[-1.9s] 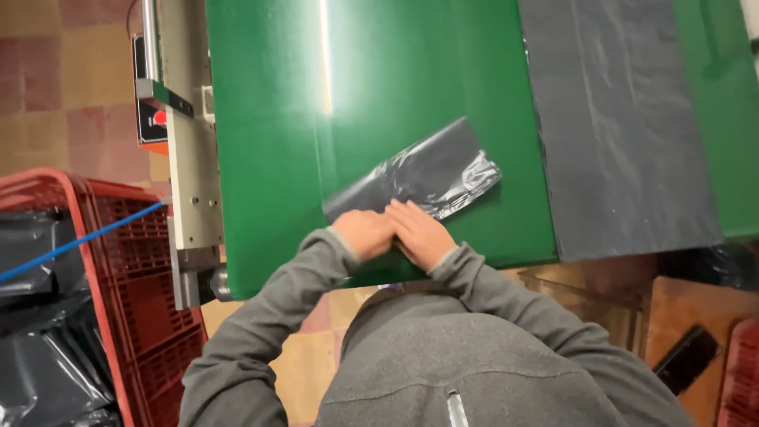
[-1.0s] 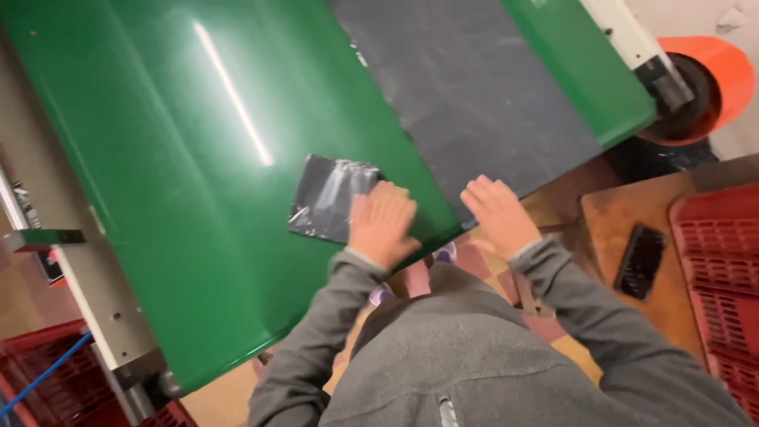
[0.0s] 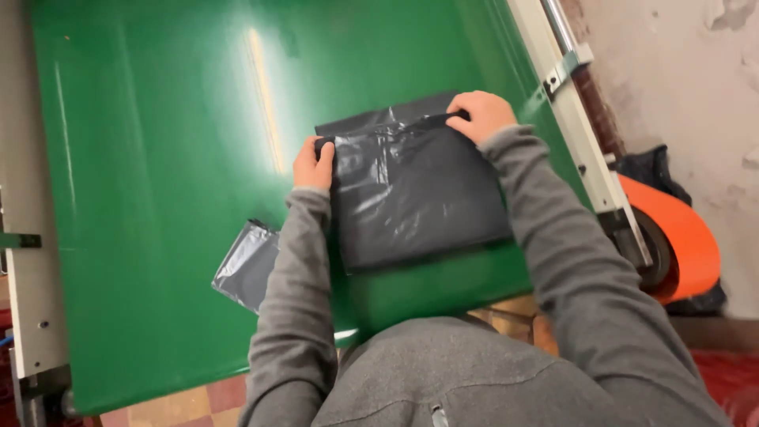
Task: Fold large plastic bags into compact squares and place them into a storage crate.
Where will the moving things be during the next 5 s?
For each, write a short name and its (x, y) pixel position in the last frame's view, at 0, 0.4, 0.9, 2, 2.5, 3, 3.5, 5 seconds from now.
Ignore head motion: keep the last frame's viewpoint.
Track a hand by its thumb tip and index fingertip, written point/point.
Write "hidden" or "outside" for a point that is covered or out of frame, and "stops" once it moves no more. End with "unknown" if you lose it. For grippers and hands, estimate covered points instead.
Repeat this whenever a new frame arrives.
glossy black plastic bag: (248, 266) (248, 266) (248, 266) (248, 266) (248, 266) (248, 266) (282, 256) hidden
dark grey plastic bag: (415, 184) (407, 163) (413, 162) (478, 218) (491, 233) (330, 183) (333, 213) hidden
left hand: (333, 147)/(328, 143) (335, 134)/(322, 127) (307, 176)/(351, 165) (446, 191)/(435, 191) (466, 218)/(463, 206) (328, 160)/(312, 149) (345, 189)/(332, 170) (445, 368)/(454, 350)
right hand: (451, 123)/(455, 114) (425, 109)/(423, 90) (457, 157)/(455, 150) (488, 237)/(482, 230) (505, 237)/(511, 225) (368, 198)/(389, 175) (363, 217)/(394, 176) outside

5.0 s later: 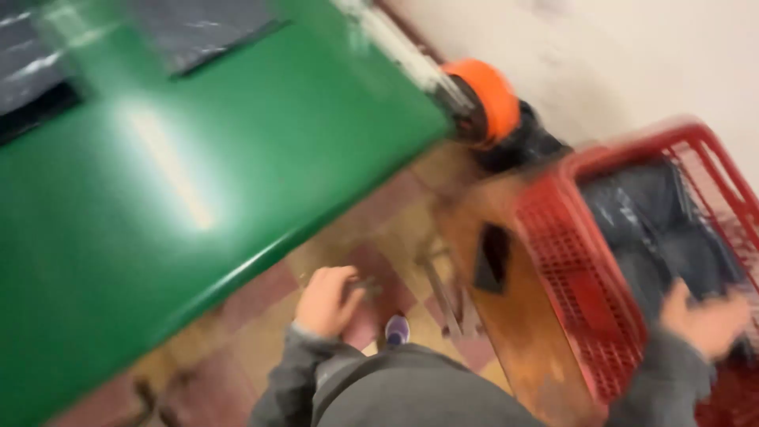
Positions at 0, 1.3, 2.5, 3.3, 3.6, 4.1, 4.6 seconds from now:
glossy black plastic bag: (30, 65) outside (125, 228) (82, 264) (130, 269) (192, 252) (149, 265)
dark grey plastic bag: (204, 26) (204, 26) (204, 26) (204, 26) (204, 26) (204, 26) (214, 147)
left hand: (359, 291)/(353, 271) (113, 343)/(109, 333) (100, 227)/(75, 227) (134, 319)/(114, 303) (184, 315)/(188, 311) (184, 262)/(176, 273) (310, 267)/(301, 236)
right hand: (671, 296)/(711, 299) (151, 309)/(124, 305) (186, 182)/(179, 167) (195, 263)/(177, 257) (198, 319)/(177, 312) (247, 253)/(249, 254) (369, 208)/(335, 170)

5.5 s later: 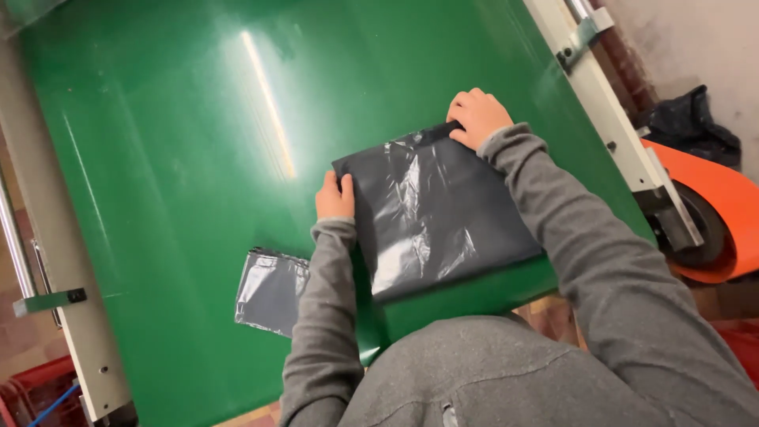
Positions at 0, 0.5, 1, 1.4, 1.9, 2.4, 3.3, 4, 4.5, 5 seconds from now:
glossy black plastic bag: (270, 292) (270, 292) (270, 292) (270, 292) (270, 292) (270, 292) (224, 175) (407, 393) hidden hidden
dark grey plastic bag: (433, 213) (438, 199) (473, 226) (484, 233) (482, 226) (478, 199) (253, 133) (400, 336) outside outside
left hand: (348, 175)/(339, 179) (428, 210)/(415, 185) (370, 207)/(385, 192) (430, 269)/(430, 260) (457, 198)/(455, 224) (451, 184)/(434, 173) (236, 114)/(210, 88) (395, 304)/(414, 302) (472, 415)/(494, 416) (449, 388)/(458, 381)
right hand: (452, 133)/(452, 122) (451, 127)/(446, 114) (526, 248)/(520, 238) (518, 262)/(511, 248) (488, 269)/(479, 257) (485, 221)/(486, 220) (273, 149)/(308, 118) (405, 328)/(434, 313) outside outside

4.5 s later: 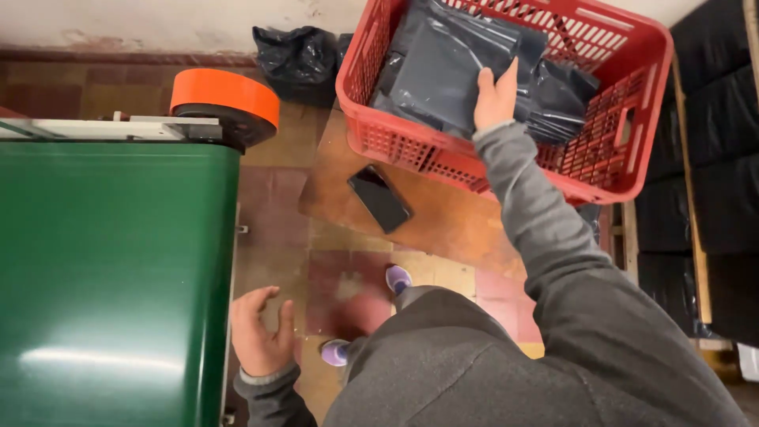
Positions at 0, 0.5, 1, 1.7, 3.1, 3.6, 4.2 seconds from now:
dark grey plastic bag: (451, 74) (470, 66) (470, 66) (470, 66) hidden hidden hidden
dark grey plastic bag: hidden hidden hidden (60, 198) (183, 359) (143, 368) (147, 377)
left hand: (286, 302)/(270, 288) (298, 307)/(284, 299) (285, 354)/(270, 353) (302, 311)/(257, 302) (164, 407)/(165, 408) (144, 404)/(124, 422) (188, 424)/(194, 368)
right hand: (482, 69)/(499, 46) (460, 136)/(471, 125) (410, 181)/(432, 140) (353, 257)/(350, 228) (153, 287)/(144, 279) (145, 299)/(120, 298) (187, 296)/(177, 306)

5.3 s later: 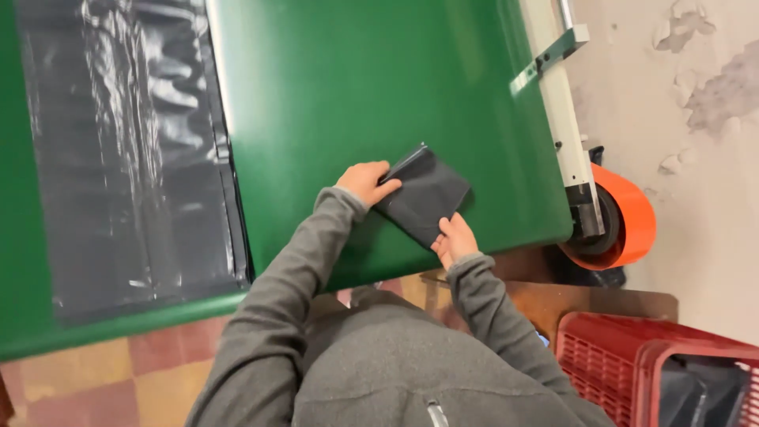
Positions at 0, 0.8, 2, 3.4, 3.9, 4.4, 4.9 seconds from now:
glossy black plastic bag: (136, 154) (154, 189) (216, 193) (191, 215) (256, 213) (265, 222) (437, 190)
left hand: (396, 183)/(385, 180) (257, 316)/(220, 277) (112, 141)/(110, 141) (174, 262)/(174, 256) (212, 203)/(218, 220) (218, 222)/(200, 214) (415, 172)/(402, 165)
right hand: (443, 220)/(439, 205) (253, 287)/(242, 252) (229, 121)/(236, 113) (198, 264)/(173, 249) (283, 233)/(283, 229) (298, 230)/(308, 220) (455, 203)/(480, 191)

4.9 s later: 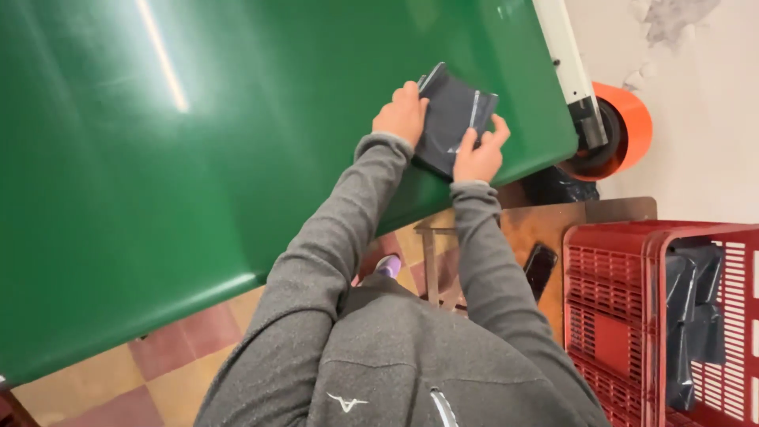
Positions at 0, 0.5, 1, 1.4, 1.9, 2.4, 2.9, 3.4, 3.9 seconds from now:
dark grey plastic bag: (441, 154) (434, 150) (672, 299) hidden hidden hidden hidden hidden hidden
glossy black plastic bag: (454, 119) (454, 131) outside outside (727, 362) outside hidden hidden hidden
glossy black plastic bag: hidden hidden hidden hidden hidden hidden (273, 59) (201, 198) (137, 231)
left hand: (429, 101)/(415, 95) (438, 118)/(417, 102) outside outside (702, 358)/(743, 378) outside (505, 323)/(507, 289) (332, 293)/(283, 243) (287, 290)/(285, 278)
right hand: (474, 130)/(499, 115) (469, 140)/(504, 108) (736, 315)/(755, 308) (744, 382)/(748, 384) (704, 414)/(723, 406) (696, 404)/(703, 395) (573, 332)/(586, 313) (393, 249)/(383, 220) (321, 278)/(310, 235)

